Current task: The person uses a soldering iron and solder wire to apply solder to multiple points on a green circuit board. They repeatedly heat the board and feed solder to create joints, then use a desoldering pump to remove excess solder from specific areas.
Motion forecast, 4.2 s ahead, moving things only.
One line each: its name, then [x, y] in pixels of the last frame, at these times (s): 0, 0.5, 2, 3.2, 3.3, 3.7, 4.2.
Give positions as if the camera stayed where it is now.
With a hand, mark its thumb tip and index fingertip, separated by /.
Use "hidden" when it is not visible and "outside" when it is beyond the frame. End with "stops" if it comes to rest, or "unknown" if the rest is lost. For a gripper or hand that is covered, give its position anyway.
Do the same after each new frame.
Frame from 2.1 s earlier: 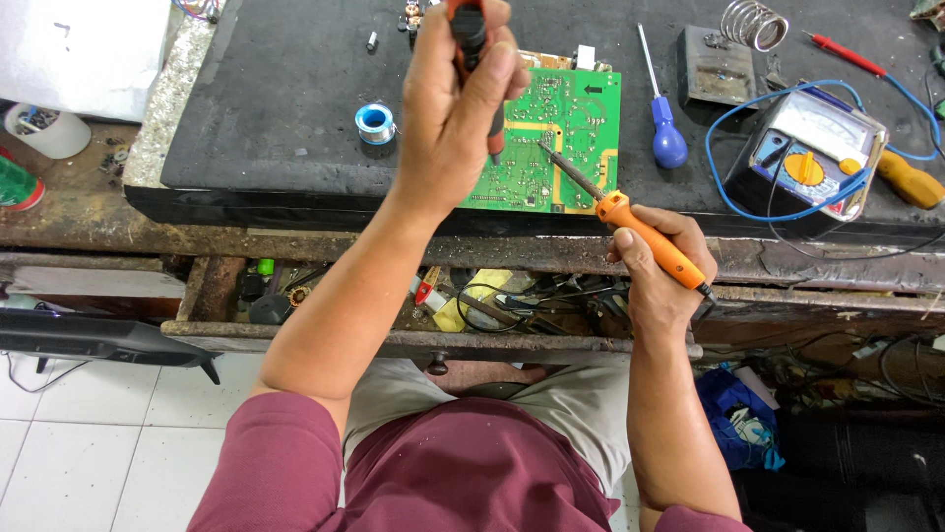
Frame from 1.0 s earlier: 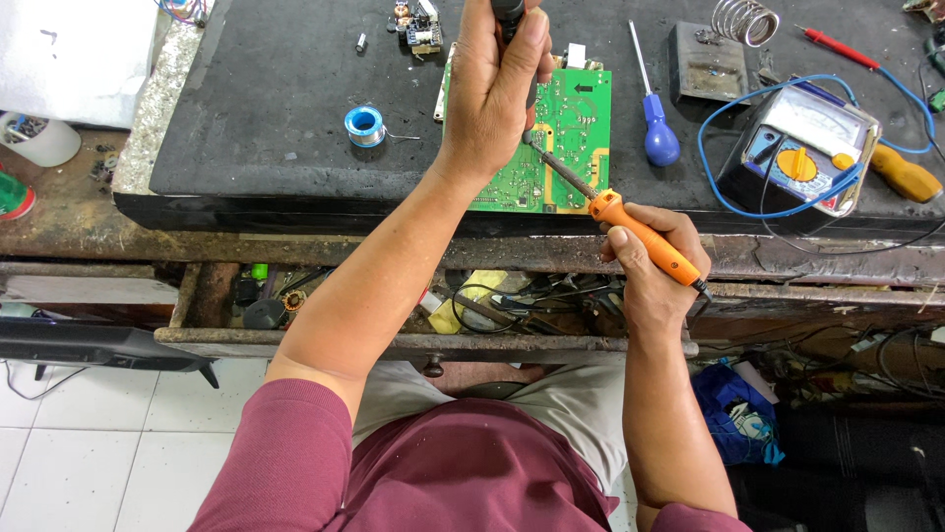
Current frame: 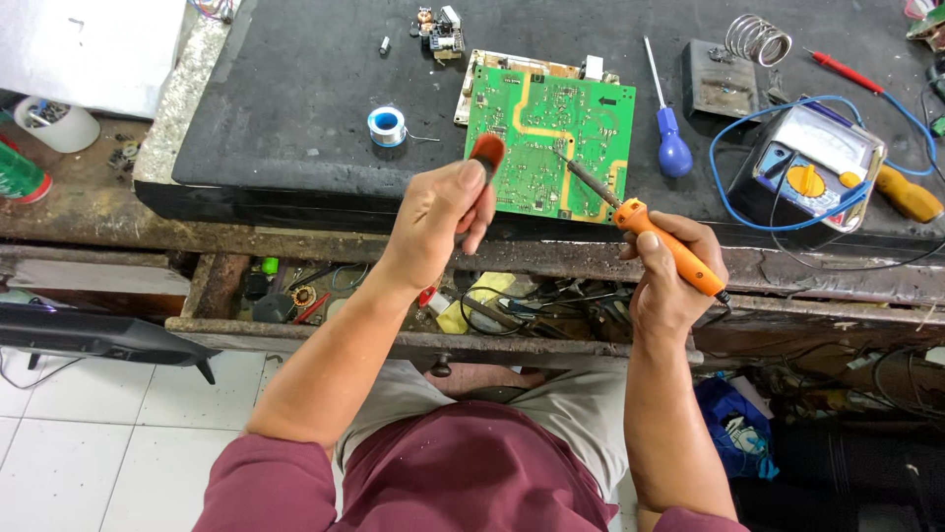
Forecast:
orange soldering iron: [651, 232] [648, 229] [664, 201] [657, 212] [657, 212] [714, 232] [663, 222]
red and black desoldering pump: [478, 177] [450, 171] [456, 151] [562, 32] [565, 32] [601, 58] [463, 132]
left hand: [474, 166]/[490, 228] [487, 190]/[460, 151] [480, 173]/[459, 138] [588, 29]/[590, 31] [590, 32]/[590, 30] [618, 91]/[627, 76] [459, 140]/[483, 166]
right hand: [647, 232]/[659, 219] [644, 228]/[656, 214] [656, 204]/[669, 188] [647, 215]/[657, 202] [648, 216]/[658, 203] [721, 244]/[728, 233] [656, 226]/[671, 210]

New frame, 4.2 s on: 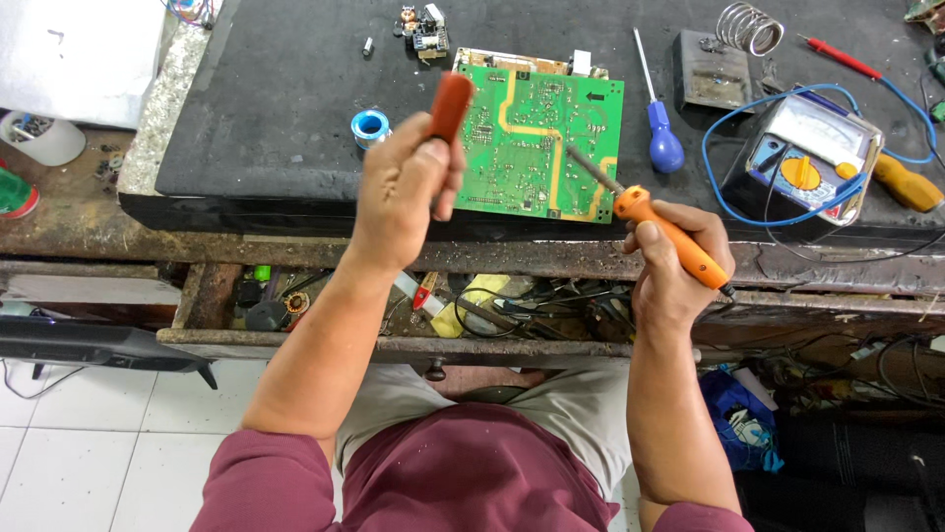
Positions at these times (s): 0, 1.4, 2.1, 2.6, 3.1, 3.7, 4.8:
orange soldering iron: [654, 220] [648, 233] [638, 220] [637, 220] [635, 223] [681, 236] [645, 181]
red and black desoldering pump: [442, 136] [453, 168] [449, 161] [520, 46] [550, 39] [511, 251] [453, 140]
left hand: [437, 145]/[465, 170] [467, 199]/[448, 144] [463, 179]/[442, 135] [551, 58]/[559, 21] [575, 44]/[582, 32] [533, 254]/[494, 281] [473, 177]/[449, 118]
right hand: [646, 225]/[662, 208] [643, 234]/[655, 224] [627, 216]/[645, 205] [630, 217]/[640, 209] [628, 221]/[640, 213] [681, 250]/[694, 229] [640, 179]/[653, 164]

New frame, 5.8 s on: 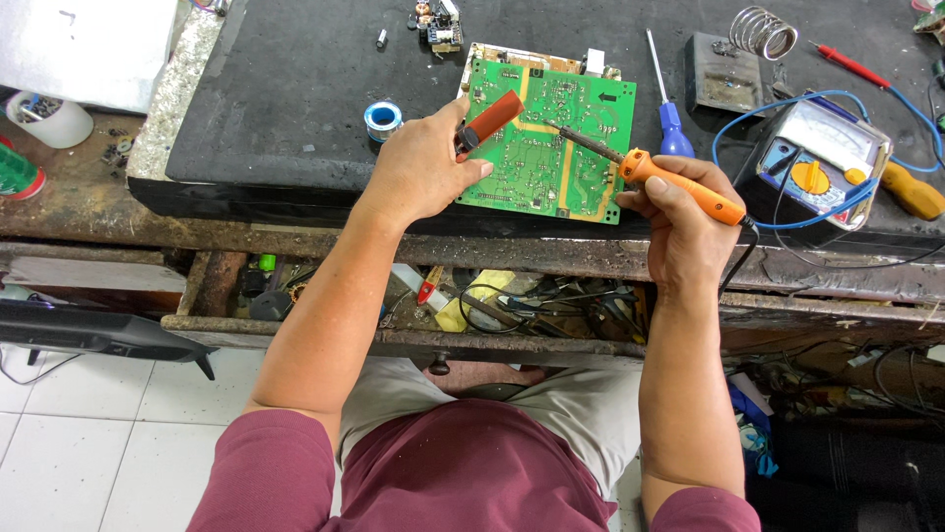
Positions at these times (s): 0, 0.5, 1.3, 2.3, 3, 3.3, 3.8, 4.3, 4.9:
red and black desoldering pump: [468, 137] [469, 137] [468, 140] [551, 29] [537, 11] [427, 135] [436, 108] [515, 19] [516, 29]
left hand: [487, 167]/[467, 101] [487, 166]/[465, 98] [484, 172]/[461, 111] outside/[572, 1] [561, 52]/[569, 31] [394, 106]/[451, 181] [460, 111]/[459, 101] outside [526, 3]/[528, 8]

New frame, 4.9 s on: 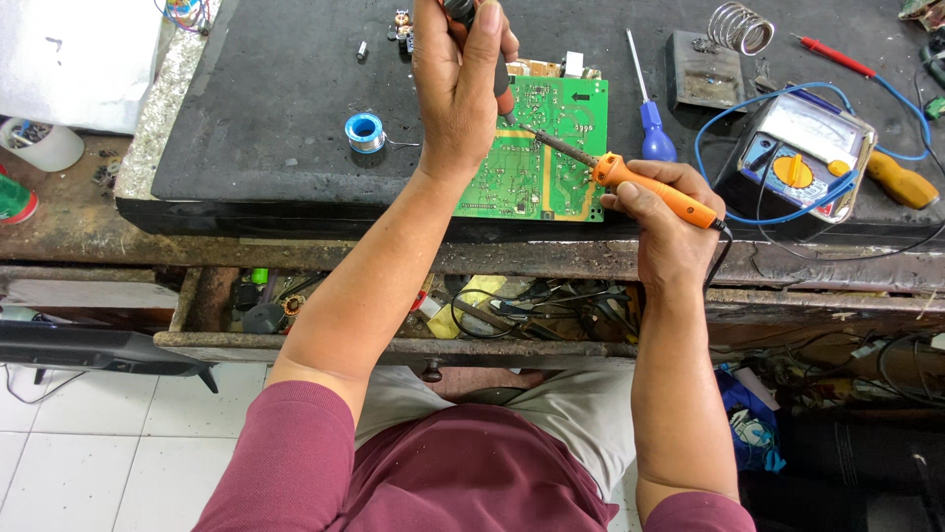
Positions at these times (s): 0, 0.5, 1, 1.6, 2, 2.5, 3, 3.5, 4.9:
orange soldering iron: [632, 180] [630, 181] [627, 184] [704, 218] [623, 230] [712, 133] [635, 169] [648, 166] [666, 224]
red and black desoldering pump: [481, 37] [491, 33] [494, 35] [515, 17] [516, 60] [436, 246] [454, 224] [414, 217] [436, 141]
green circuit board: [529, 148] [529, 148] [529, 148] [529, 147] [527, 153] [538, 201] [507, 135] [527, 140] [534, 127]
left hand: [488, 11]/[492, 16] [509, 17]/[510, 14] [510, 20]/[511, 16] [531, 49]/[508, 28] [514, 103]/[483, 85] [478, 226]/[469, 222] [491, 197]/[479, 202] [453, 230]/[447, 220] [463, 174]/[450, 133]
right hand: [624, 188]/[634, 169] [621, 191]/[633, 170] [610, 198]/[628, 174] [688, 263]/[706, 218] [563, 263]/[603, 224] [634, 169]/[678, 128] [564, 209]/[610, 163] [595, 193]/[624, 165] [656, 223]/[682, 212]

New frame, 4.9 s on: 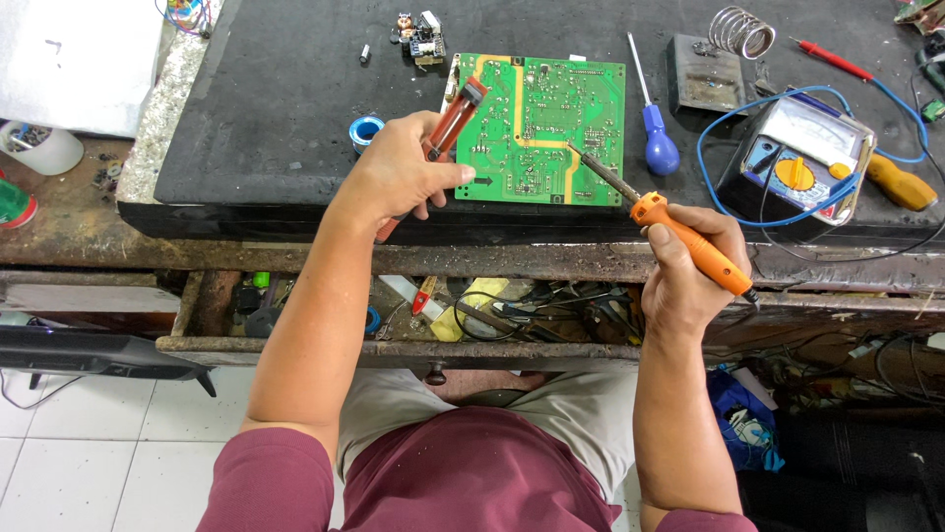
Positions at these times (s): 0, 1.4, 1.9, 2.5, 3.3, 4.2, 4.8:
orange soldering iron: [669, 226] [631, 220] [630, 223] [622, 227] [624, 228] [620, 228] [616, 228]
red and black desoldering pump: [440, 143] [434, 145] [354, 85] [408, 111] [490, 115] [504, 122] [506, 124]
blue solder wire spool: [365, 133] [365, 133] [370, 127] [423, 123] [495, 97] [508, 102] [511, 104]
left hand: [467, 177]/[454, 135] [451, 179]/[446, 149] [393, 127]/[354, 105] [437, 144]/[419, 102] [477, 124]/[496, 83] [493, 124]/[510, 83] [497, 127]/[512, 88]
right hand: [659, 225]/[685, 214] [614, 221]/[642, 211] [610, 231]/[635, 215] [603, 235]/[625, 220] [605, 238]/[628, 221] [602, 240]/[623, 220] [600, 241]/[616, 225]

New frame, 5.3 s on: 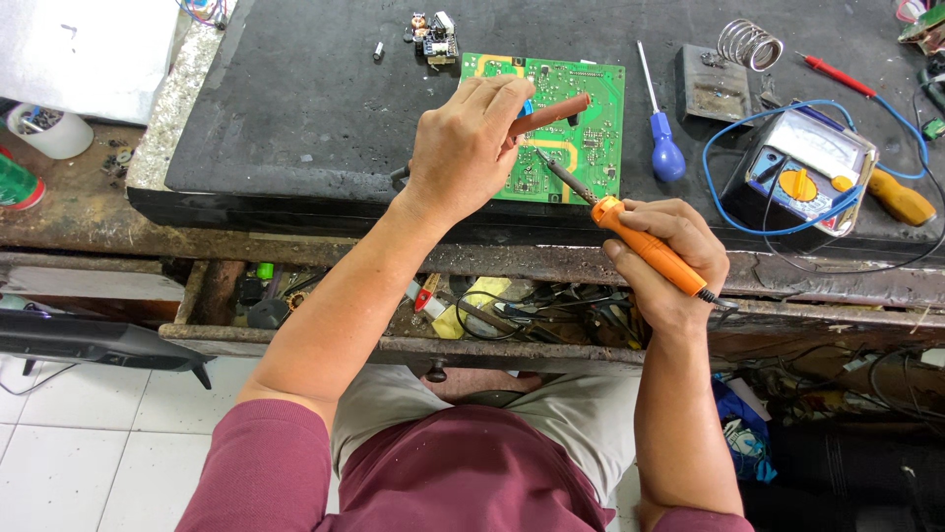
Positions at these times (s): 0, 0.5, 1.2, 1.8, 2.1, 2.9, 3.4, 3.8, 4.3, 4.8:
red and black desoldering pump: [520, 126] [521, 128] [478, 99] [351, 63] [422, 134] [439, 146] stops
blue solder wire spool: [526, 108] [526, 110] [482, 87] [375, 120] [361, 119] stops
left hand: [513, 132]/[527, 93] [511, 133]/[527, 100] [478, 98]/[483, 67] [379, 87]/[350, 76] [451, 156]/[428, 152] [455, 168]/[450, 144] [456, 173]/[452, 150] [456, 172]/[452, 150] [455, 164]/[452, 141] [453, 166]/[449, 141]
right hand: [607, 241]/[624, 221] [608, 241]/[623, 221] [610, 242]/[630, 220] [618, 237]/[642, 212] [622, 235]/[647, 212] [629, 224]/[657, 209] [627, 225]/[655, 209] [615, 236]/[645, 221] [601, 236]/[632, 222] [600, 238]/[628, 224]

